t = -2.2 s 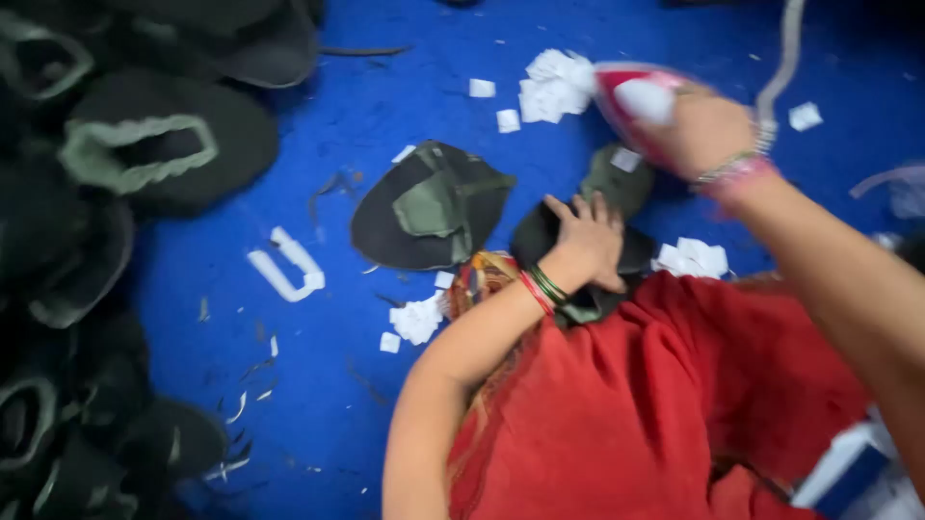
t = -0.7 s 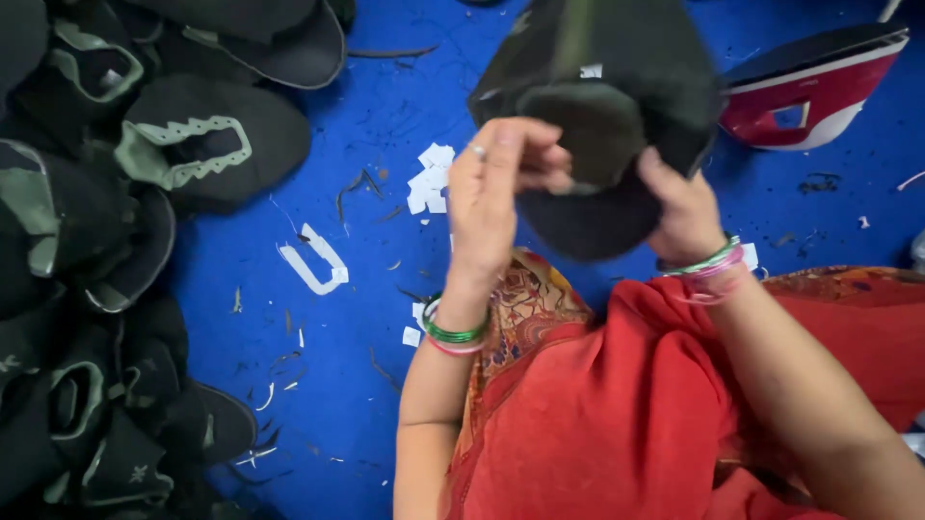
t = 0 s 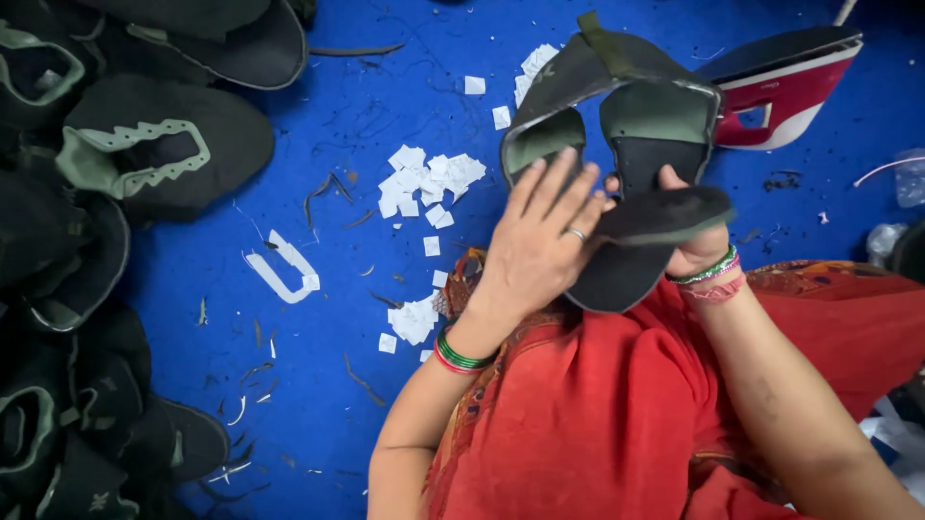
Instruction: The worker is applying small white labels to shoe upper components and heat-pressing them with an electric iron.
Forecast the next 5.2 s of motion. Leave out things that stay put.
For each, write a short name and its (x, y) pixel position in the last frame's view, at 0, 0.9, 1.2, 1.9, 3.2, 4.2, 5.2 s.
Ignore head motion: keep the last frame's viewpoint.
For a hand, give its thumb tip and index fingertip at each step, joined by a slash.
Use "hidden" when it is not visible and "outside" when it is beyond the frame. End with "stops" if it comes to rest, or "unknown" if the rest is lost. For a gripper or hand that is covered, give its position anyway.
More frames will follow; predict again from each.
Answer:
red and white electric iron: (773, 94) (773, 94) (773, 94) (773, 94) (773, 94) (773, 94) (716, 127)
black shoe upper with green tongue: (614, 166) (590, 229) (582, 223) (580, 231) (588, 226) (604, 224) (598, 238)
small white label: (431, 246) (431, 246) (427, 243) (470, 230) (581, 159) (603, 133) (629, 148)
left hand: (595, 234)/(601, 189) (396, 230)/(394, 224) (443, 246)/(425, 244) (465, 229)/(472, 218) (579, 152)/(587, 144) (577, 181)/(594, 140) (627, 253)/(621, 215)
right hand: (672, 165)/(620, 168) (580, 254)/(564, 220) (582, 240)/(555, 212) (583, 258)/(553, 221) (601, 236)/(624, 152) (694, 178)/(736, 157) (652, 141)/(704, 94)

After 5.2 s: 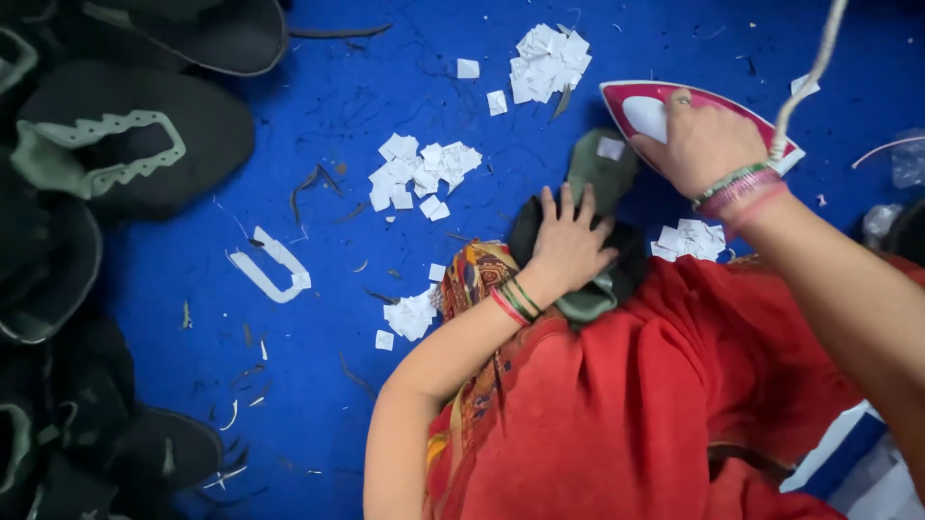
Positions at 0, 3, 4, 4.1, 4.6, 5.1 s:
red and white electric iron: (697, 127) hidden (808, 84) stops
black shoe upper with green tongue: hidden (216, 377) (631, 159) (653, 161) (679, 175) (670, 207)
left hand: (611, 254)/(603, 216) (280, 369)/(274, 358) (627, 233)/(624, 198) (632, 246)/(656, 208) (658, 263)/(688, 222) (637, 277)/(684, 236)
right hand: (634, 141)/(684, 93) (603, 208)/(609, 167) (706, 163)/(658, 147) (718, 159)/(657, 160) (752, 170)/(679, 172) (777, 199)/(687, 194)

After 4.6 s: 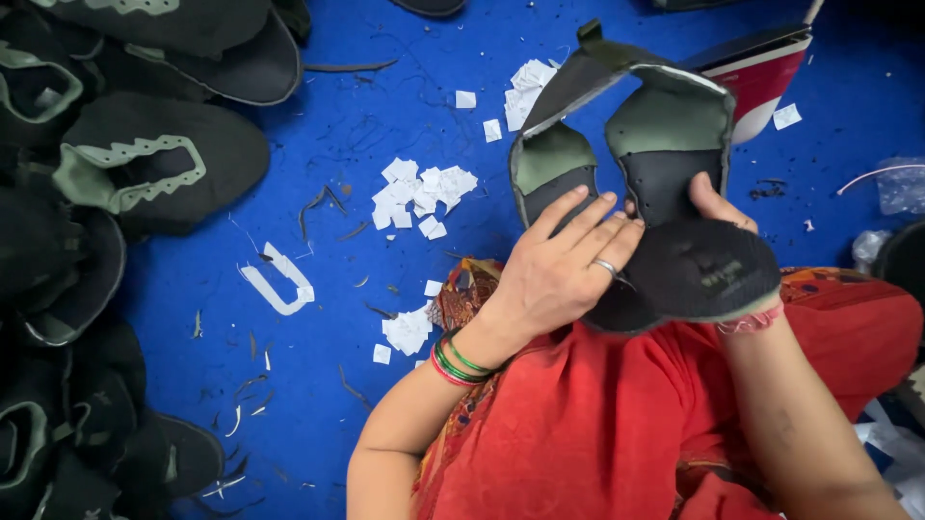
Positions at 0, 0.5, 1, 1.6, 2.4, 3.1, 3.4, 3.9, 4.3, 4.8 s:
red and white electric iron: (759, 79) (759, 79) (759, 79) (759, 79) (759, 79) (759, 79) (759, 79) (639, 161) (683, 162) (688, 185)
black shoe upper with green tongue: (636, 181) (629, 209) (598, 251) (560, 238) (570, 260) (575, 264) (576, 261) (573, 264) stops
left hand: (611, 256)/(635, 219) (597, 271)/(631, 231) (596, 220)/(579, 223) (457, 200)/(446, 194) (571, 170)/(568, 170) (564, 240)/(568, 186) (555, 222)/(568, 180) (560, 221)/(565, 184) (601, 265)/(587, 221) (597, 261)/(584, 216)
right hand: (707, 177)/(643, 180) (728, 202)/(652, 200) (657, 227)/(665, 192) (563, 261)/(528, 241) (562, 254)/(591, 183) (571, 251)/(584, 185) (717, 163)/(773, 148) (606, 185)/(648, 156) (624, 183)/(673, 158) (632, 211)/(666, 189)

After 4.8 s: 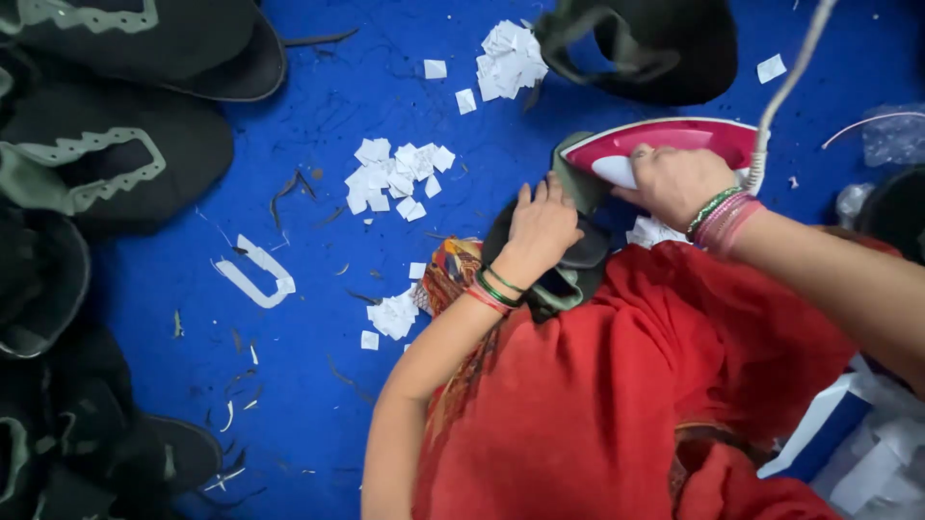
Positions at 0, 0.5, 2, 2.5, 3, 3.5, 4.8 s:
red and white electric iron: (668, 156) (673, 133) (768, 66) stops
black shoe upper with green tongue: hidden hidden (399, 16) outside hidden (604, 229) outside
left hand: (578, 234)/(563, 187) (578, 233)/(561, 189) outside (292, 401)/(288, 387) (506, 160)/(470, 89) (575, 198)/(538, 223) (493, 165)/(497, 142)
right hand: (612, 180)/(646, 155) (621, 171)/(661, 140) unknown

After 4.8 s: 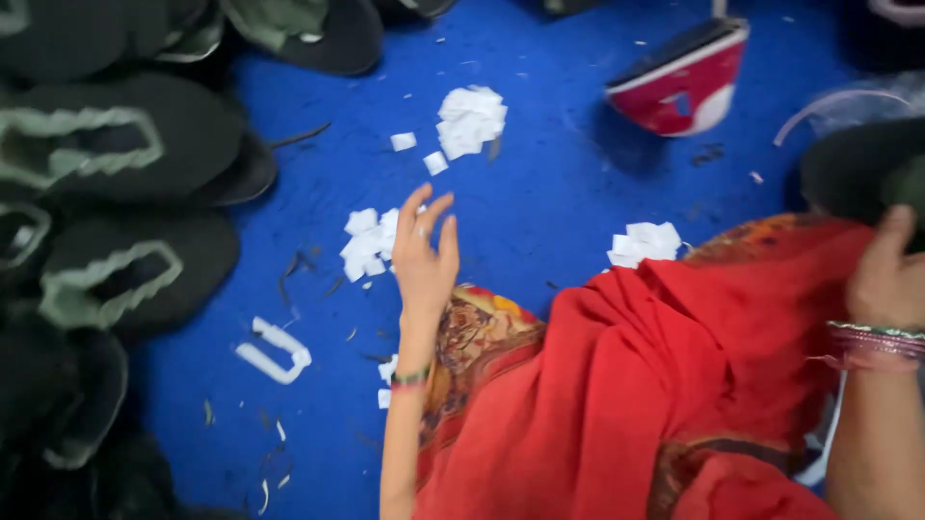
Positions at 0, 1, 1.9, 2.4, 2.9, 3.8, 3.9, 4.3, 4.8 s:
black shoe upper with green tongue: (867, 173) hidden (801, 198) stops
black shoe upper with green tongue: hidden (397, 31) (473, 212) (563, 291) (529, 264) (530, 267) (532, 268) (534, 270) (547, 273)
left hand: (450, 222)/(449, 202) (371, 266)/(373, 253) (407, 236)/(348, 199) (542, 278)/(512, 299) (451, 157)/(447, 151) (531, 181)/(537, 174) (535, 179)/(538, 174) (528, 201)/(535, 182) (510, 234)/(535, 190)
right hand: (884, 224)/(891, 229) (312, 47)/(319, 36) (560, 211)/(522, 205) (581, 228)/(569, 209) (518, 296)/(489, 266) (530, 263)/(550, 199) (531, 267)/(551, 194) (531, 269)/(545, 193) (669, 154)/(713, 137)

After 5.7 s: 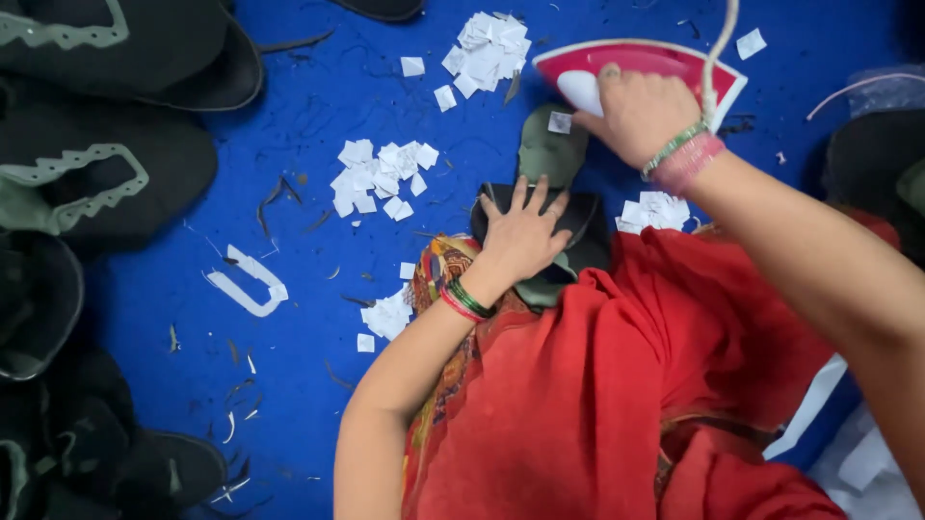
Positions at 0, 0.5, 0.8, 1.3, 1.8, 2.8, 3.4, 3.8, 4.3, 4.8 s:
red and white electric iron: (643, 84) (643, 134) (638, 94) (666, 114) (644, 103) (633, 3) stops
black shoe upper with green tongue: (546, 217) (546, 222) (547, 219) (556, 208) (556, 209) outside hidden hidden hidden hidden
black shoe upper with green tongue: (383, 9) (383, 9) (383, 9) (383, 9) (383, 9) (383, 9) outside (319, 81) (458, 133) (483, 240)
left hand: (565, 236)/(562, 193) (567, 240)/(567, 195) (567, 238)/(567, 192) (593, 241)/(576, 178) (595, 238)/(579, 174) (174, 315)/(177, 270) (176, 273)/(152, 249) (376, 147)/(325, 96) (472, 183)/(413, 120) (511, 184)/(503, 193)
right hand: (575, 125)/(613, 95) (595, 168)/(620, 132) (587, 134)/(619, 98) (599, 146)/(621, 118) (572, 129)/(595, 107) (619, 88)/(650, 57) outside (494, 142)/(467, 109) (592, 111)/(531, 106) (572, 170)/(563, 136)

